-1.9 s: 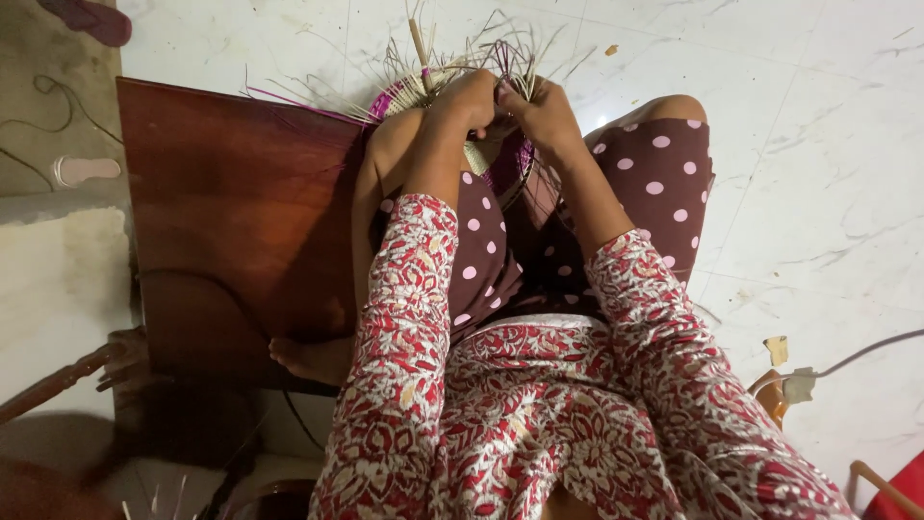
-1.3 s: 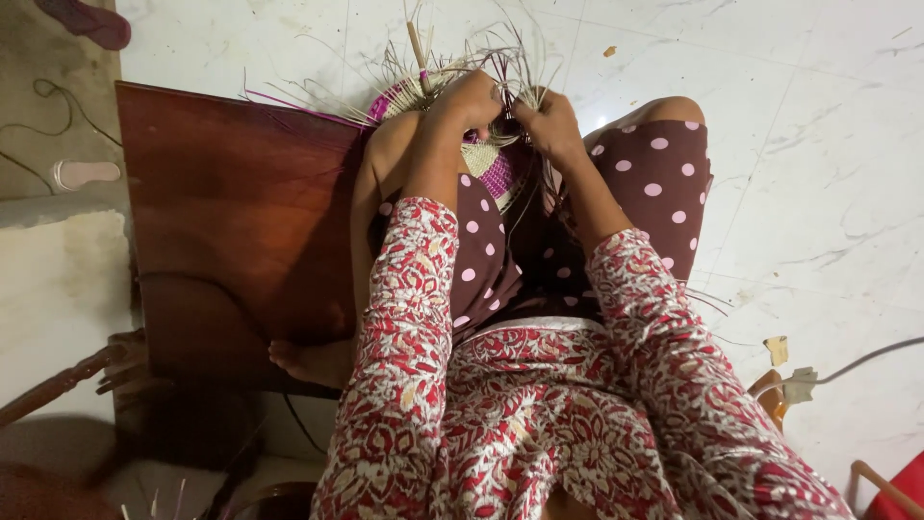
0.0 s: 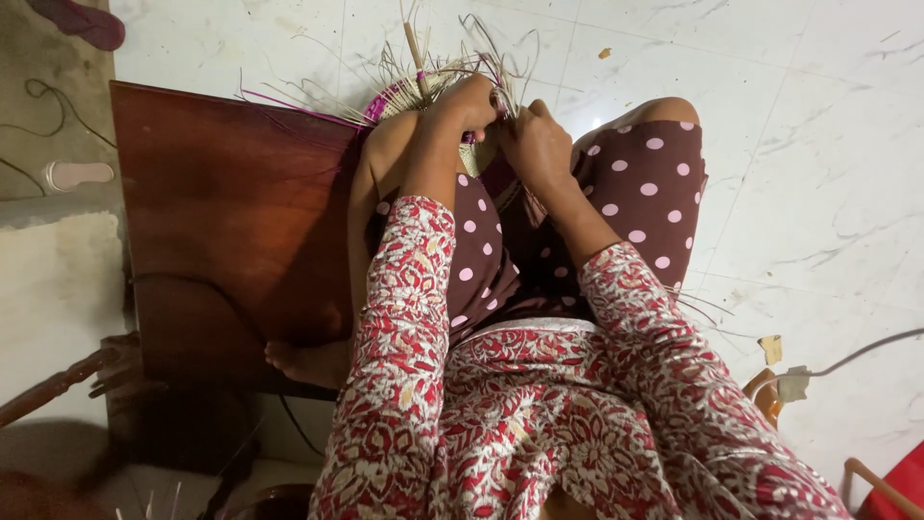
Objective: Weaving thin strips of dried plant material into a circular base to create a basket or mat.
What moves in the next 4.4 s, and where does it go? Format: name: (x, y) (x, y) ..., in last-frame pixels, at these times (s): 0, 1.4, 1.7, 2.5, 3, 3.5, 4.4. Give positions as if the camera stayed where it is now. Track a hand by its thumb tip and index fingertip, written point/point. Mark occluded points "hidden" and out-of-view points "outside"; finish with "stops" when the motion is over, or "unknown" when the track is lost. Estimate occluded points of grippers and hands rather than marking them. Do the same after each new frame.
right hand: (497, 124)/(520, 137) (520, 126)/(530, 140) (506, 100)/(514, 102) (510, 137)/(522, 147) (517, 121)/(523, 140) (526, 103)/(533, 115) (511, 102)/(527, 108)

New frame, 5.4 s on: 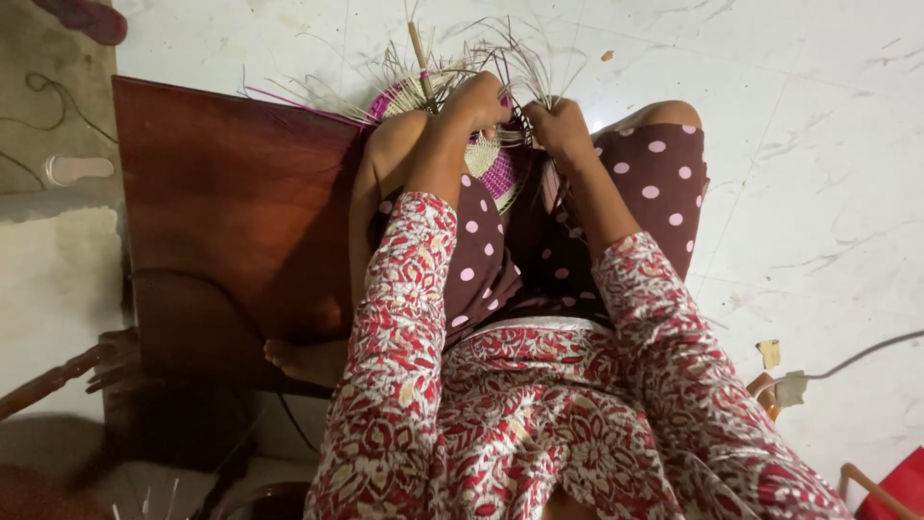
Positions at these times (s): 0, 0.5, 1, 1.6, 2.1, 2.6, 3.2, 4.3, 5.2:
left hand: (510, 119)/(504, 113) (494, 114)/(496, 116) (506, 113)/(502, 113) (513, 110)/(506, 117) (509, 112)/(501, 101) (513, 112)/(509, 115) (506, 110)/(501, 112) (494, 51)/(507, 49) (500, 6)/(498, 8)
right hand: (528, 107)/(535, 125) (514, 95)/(513, 100) (521, 119)/(533, 127) (526, 115)/(543, 101) (517, 133)/(531, 142) (527, 104)/(527, 106) (529, 105)/(534, 107) (529, 162)/(529, 160) (536, 202)/(535, 201)

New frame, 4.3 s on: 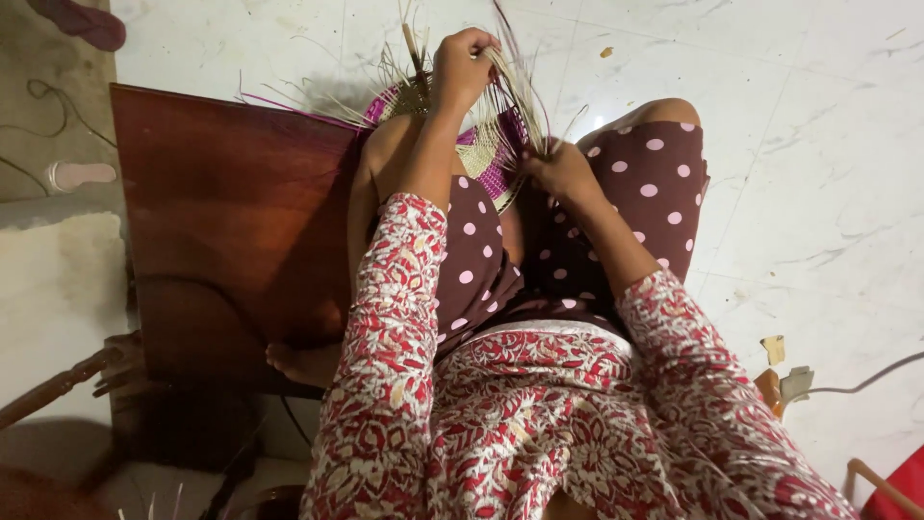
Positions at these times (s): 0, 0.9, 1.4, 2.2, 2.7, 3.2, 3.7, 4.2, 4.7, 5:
purple and cream woven basket: (450, 142) (450, 141) (448, 140) (451, 145) (458, 142) (457, 138) (467, 135) (464, 133) (470, 134) (463, 129)
left hand: (486, 51)/(500, 49) (491, 6)/(490, 7) outside (520, 79)/(524, 78) (502, 37)/(462, 79) outside outside (587, 158)/(596, 138) (594, 211)/(594, 151) (590, 212)/(608, 187)
right hand: (523, 162)/(523, 160) (531, 202)/(530, 201) (539, 220)/(539, 237) (546, 212)/(542, 221) (552, 213)/(550, 229) (568, 226)/(563, 216) (569, 217)/(568, 222) (584, 213)/(581, 211) (703, 188)/(686, 189) (908, 171)/(895, 182)

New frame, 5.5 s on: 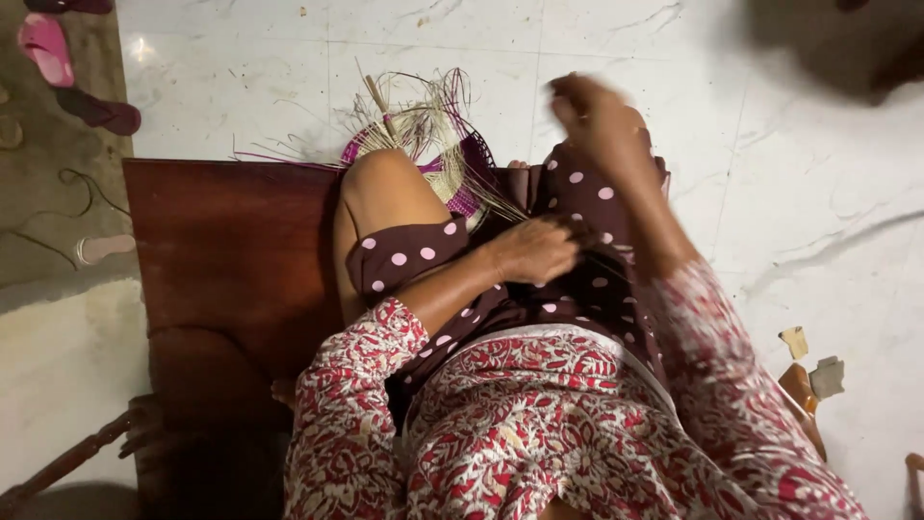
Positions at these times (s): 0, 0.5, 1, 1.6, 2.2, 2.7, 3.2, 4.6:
left hand: (570, 254)/(554, 267) (567, 276)/(549, 272) (552, 289)/(540, 279) (467, 126)/(473, 116) (474, 140)/(477, 132) (470, 105)/(475, 100) (453, 83)/(464, 76) (483, 129)/(480, 122)
right hand: (556, 102)/(550, 87) (467, 137)/(470, 125) (475, 118)/(482, 121) (487, 146)/(493, 159) (482, 147)/(481, 147) (472, 126)/(473, 114) (478, 126)/(480, 122) (487, 108)/(482, 117)

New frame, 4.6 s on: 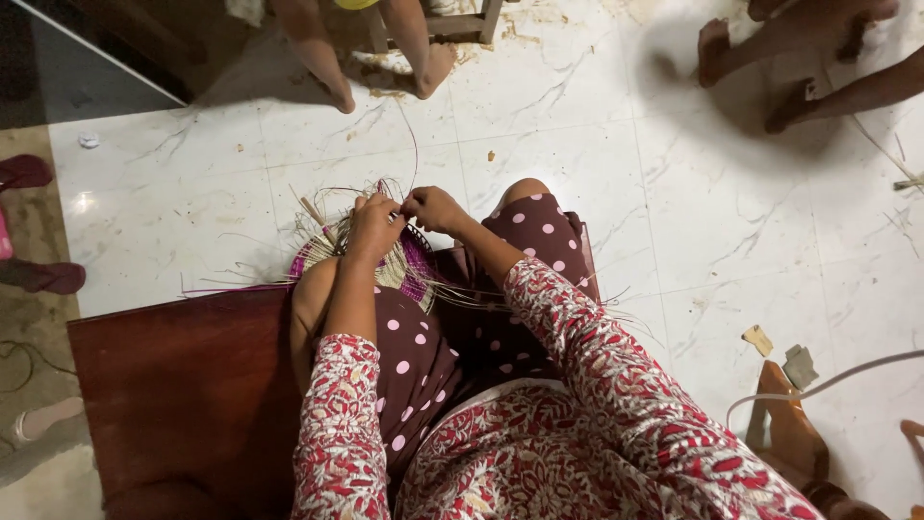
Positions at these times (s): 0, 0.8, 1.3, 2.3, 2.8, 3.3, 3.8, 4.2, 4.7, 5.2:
left hand: (405, 220)/(401, 214) (396, 207)/(401, 198) (394, 216)/(390, 222) (400, 225)/(396, 233) (367, 194)/(369, 188) (405, 209)/(397, 217) (406, 213)/(404, 210) (348, 184)/(352, 164) (404, 221)/(397, 227) (411, 210)/(407, 209)
right hand: (404, 201)/(403, 210) (401, 217)/(411, 222) (415, 225)/(408, 224) (408, 224)/(407, 227) (408, 216)/(410, 225) (409, 215)/(409, 224) (404, 227)/(405, 213) (408, 215)/(412, 215) (409, 215)/(412, 226) (405, 223)/(408, 219)

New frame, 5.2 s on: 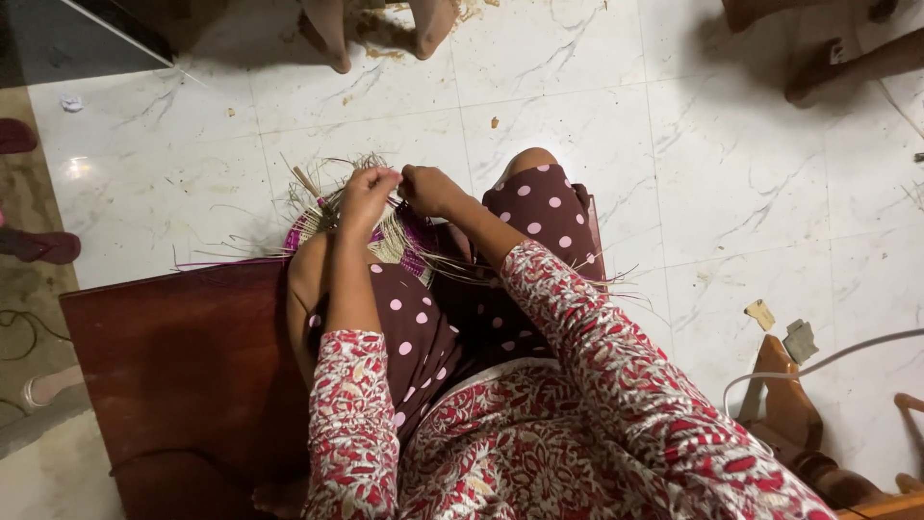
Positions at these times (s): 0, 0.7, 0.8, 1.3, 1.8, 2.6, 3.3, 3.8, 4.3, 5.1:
left hand: (404, 178)/(400, 177) (399, 184)/(393, 190) (398, 189)/(390, 196) (389, 163)/(391, 166) (326, 174)/(327, 171) (302, 230)/(294, 240) (398, 214)/(400, 217) (359, 218)/(358, 220) (359, 221)/(359, 223) (330, 232)/(324, 230)
right hand: (398, 191)/(402, 187) (403, 181)/(404, 191) (404, 186)/(404, 195) (402, 202)/(403, 186) (399, 201)/(395, 192) (408, 201)/(401, 194) (408, 192)/(406, 187) (408, 197)/(403, 191) (408, 196)/(402, 193) (415, 208)/(410, 203)

